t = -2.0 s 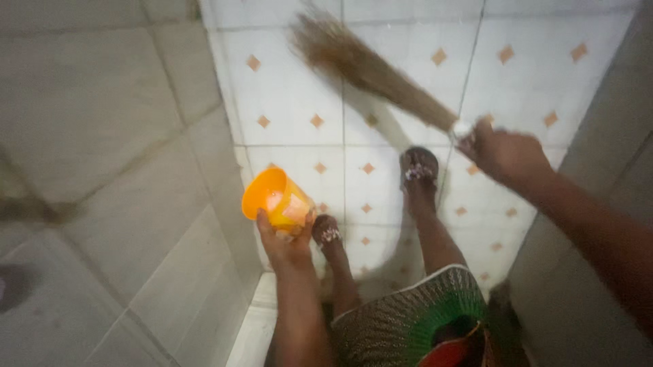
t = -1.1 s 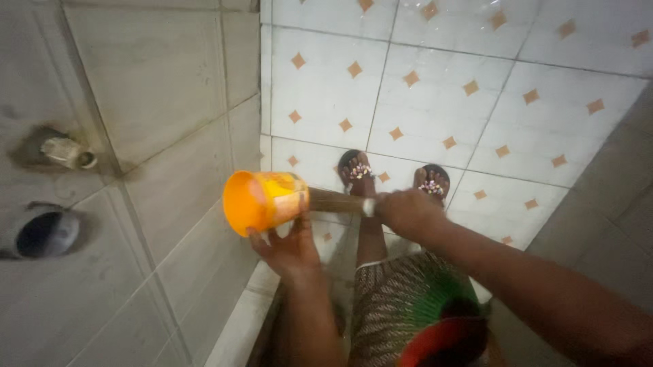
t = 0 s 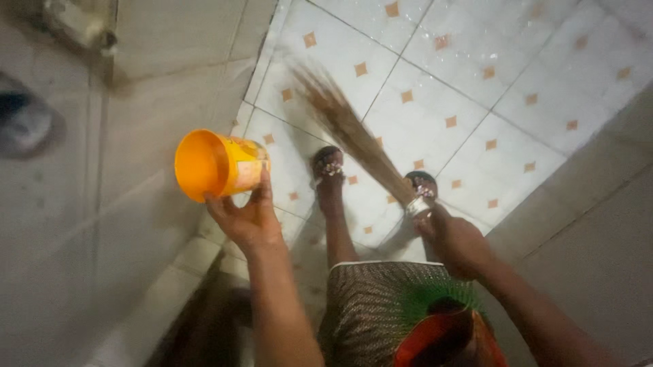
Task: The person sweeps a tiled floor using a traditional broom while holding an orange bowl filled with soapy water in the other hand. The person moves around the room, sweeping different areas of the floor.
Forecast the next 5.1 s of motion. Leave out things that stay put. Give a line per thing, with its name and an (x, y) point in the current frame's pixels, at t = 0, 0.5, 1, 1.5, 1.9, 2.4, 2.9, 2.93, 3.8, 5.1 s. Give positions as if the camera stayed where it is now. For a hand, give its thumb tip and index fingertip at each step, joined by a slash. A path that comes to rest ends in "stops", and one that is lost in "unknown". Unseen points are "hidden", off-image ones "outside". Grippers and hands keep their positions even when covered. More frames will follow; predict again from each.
orange plastic bowl: (219, 166) (263, 169) (266, 161) (262, 161) (272, 153) (276, 146) (281, 140) (281, 141) (291, 143) (277, 138)
straw hand broom: (367, 153) (296, 121) (356, 92) (302, 114) (428, 33) (362, 55) (425, 48) (408, 45) (428, 70) (338, 33)
left hand: (207, 190)/(223, 168) (257, 195)/(259, 183) (262, 186)/(266, 178) (263, 185)/(263, 177) (270, 176)/(271, 169) (271, 171)/(271, 160) (278, 163)/(270, 163) (279, 162)/(270, 165) (296, 142)/(262, 152) (276, 166)/(273, 153)
right hand: (421, 221)/(428, 205) (348, 149)/(363, 140) (399, 141)/(410, 145) (363, 124)/(360, 118) (429, 89)/(445, 87) (386, 128)/(391, 131) (404, 126)/(415, 134) (395, 127)/(408, 133) (426, 154)/(432, 164) (363, 92)/(368, 82)

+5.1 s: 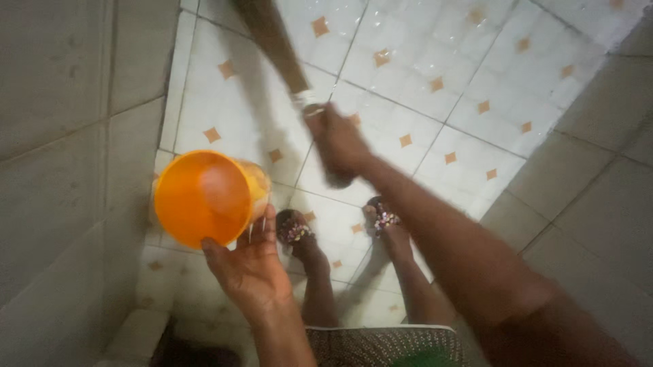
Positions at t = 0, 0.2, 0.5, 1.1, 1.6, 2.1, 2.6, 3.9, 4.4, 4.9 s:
orange plastic bowl: (209, 199) (212, 197) (217, 193) (223, 186) (232, 182) (233, 176) (236, 169) (239, 173) (238, 171) (248, 167)
straw hand broom: (281, 56) (353, 55) (319, 89) (360, 66) (320, 57) (368, 101) (449, 118) (439, 53) (436, 48) (484, 52)
left hand: (208, 245)/(207, 216) (205, 241)/(205, 215) (213, 237)/(200, 215) (218, 231)/(205, 210) (224, 220)/(209, 214) (225, 215)/(208, 206) (228, 211)/(211, 202) (231, 210)/(215, 202) (230, 207)/(213, 200) (238, 205)/(221, 196)
right hand: (319, 126)/(323, 112) (352, 109)/(367, 114) (315, 46)/(332, 57) (342, 21)/(361, 18) (350, 112)/(367, 98) (370, 168)/(388, 167) (434, 187)/(448, 193) (414, 101)/(435, 90) (422, 78)/(442, 34) (468, 64)/(473, 59)

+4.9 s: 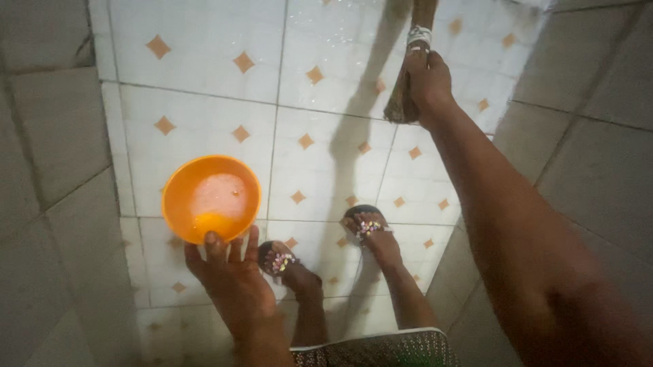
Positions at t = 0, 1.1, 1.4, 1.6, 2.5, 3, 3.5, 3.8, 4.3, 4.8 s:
orange plastic bowl: (211, 200) (216, 195) (215, 194) (217, 196) (219, 193) (218, 193) (215, 192) (221, 190) (223, 187) (230, 186)
straw hand broom: (418, 43) (390, 41) (372, 45) (409, 44) (367, 48) (424, 30) (389, 32) (408, 48) (363, 56) (354, 84)
left hand: (208, 241)/(189, 234) (211, 233)/(194, 229) (210, 233)/(193, 227) (210, 234)/(194, 228) (212, 233)/(197, 224) (212, 233)/(196, 224) (210, 233)/(195, 224) (213, 230)/(197, 220) (214, 227)/(200, 216) (221, 225)/(203, 214)
right hand: (406, 57)/(410, 51) (392, 57)/(395, 56) (384, 64)/(386, 64) (397, 60)/(399, 63) (382, 79)/(389, 70) (414, 40)/(411, 50) (389, 39)/(396, 40) (394, 72)/(401, 72) (371, 94)/(382, 86) (372, 142)/(384, 128)

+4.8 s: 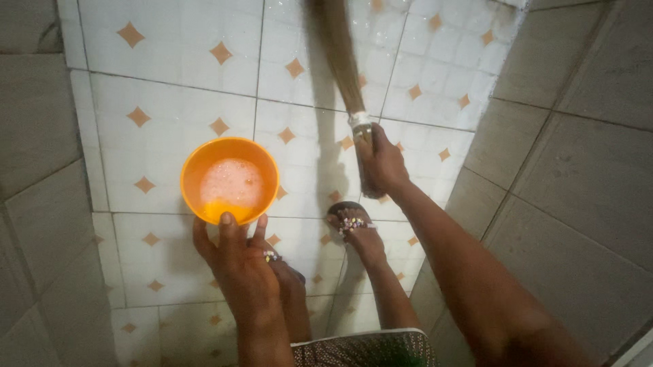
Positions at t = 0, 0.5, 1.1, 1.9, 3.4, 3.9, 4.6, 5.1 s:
orange plastic bowl: (230, 181) (229, 180) (236, 184) (227, 202) (452, 135) (400, 67) (337, 121) (362, 109)
straw hand broom: (347, 80) (321, 98) (300, 121) (274, 96) (425, 153) (410, 166) (443, 140) (460, 134)
left hand: (223, 220)/(202, 211) (223, 220)/(203, 211) (230, 224)/(205, 214) (222, 240)/(201, 235) (474, 172)/(375, 110) (400, 96)/(325, 69) (348, 132)/(297, 111) (370, 128)/(315, 104)
right hand: (366, 136)/(378, 122) (361, 175)/(373, 157) (341, 205)/(350, 185) (304, 153)/(312, 114) (427, 241)/(429, 237) (410, 260)/(412, 258) (421, 198)/(428, 205) (438, 188)/(448, 193)

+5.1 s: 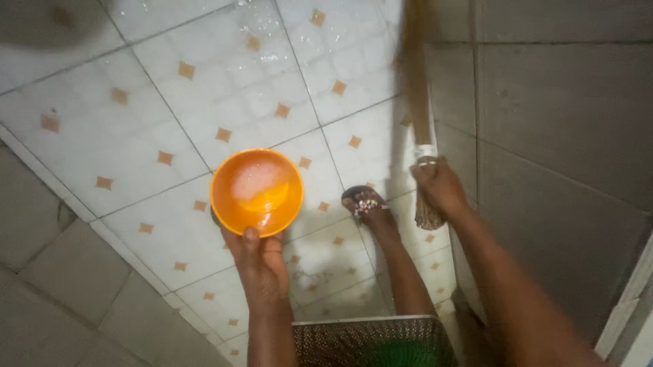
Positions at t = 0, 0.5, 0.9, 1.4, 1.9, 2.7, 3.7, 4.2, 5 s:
orange plastic bowl: (257, 193) (268, 186) (277, 193) (279, 189) (209, 213) (195, 216) (181, 216) (175, 215) (163, 214)
straw hand broom: (418, 100) (395, 96) (395, 144) (343, 153) (404, 60) (388, 12) outside outside outside
left hand: (252, 228)/(226, 199) (266, 223)/(226, 198) (271, 230)/(238, 194) (268, 235)/(233, 195) (200, 256)/(181, 219) (187, 261)/(172, 221) (168, 258)/(156, 225) (159, 257)/(149, 224) (151, 265)/(142, 230)
right hand: (408, 169)/(428, 163) (413, 174)/(423, 167) (399, 217)/(414, 212) (373, 236)/(385, 206) (380, 130)/(404, 104) (367, 65)/(388, 46) (381, 25)/outside outside outside

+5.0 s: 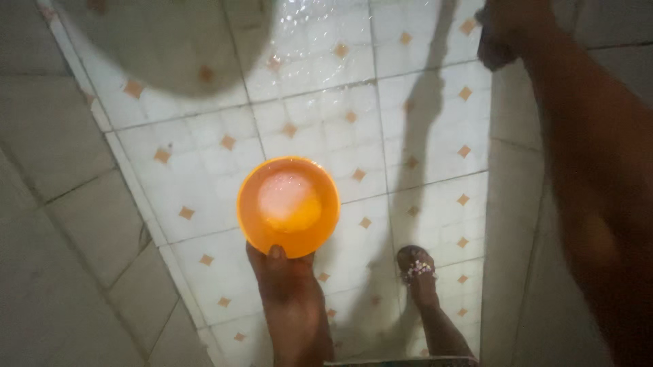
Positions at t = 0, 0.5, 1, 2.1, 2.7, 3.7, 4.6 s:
orange plastic bowl: (289, 207) (308, 213) (300, 208) (321, 214) (331, 223) (297, 233) (291, 237)
straw hand broom: (492, 51) (436, 22) (475, 26) (479, 49) (461, 75) (316, 102) (453, 81)
left hand: (275, 248)/(263, 224) (291, 242)/(275, 216) (291, 250)/(275, 223) (307, 250)/(290, 216) (319, 263)/(299, 227) (288, 279)/(268, 243) (283, 280)/(264, 248)
right hand: (429, 48)/(441, 12) (438, 43)/(456, 9) (477, 3)/outside (466, 30)/(476, 13) (475, 138)/(494, 105) (376, 166)/(377, 132) (426, 155)/(445, 138)

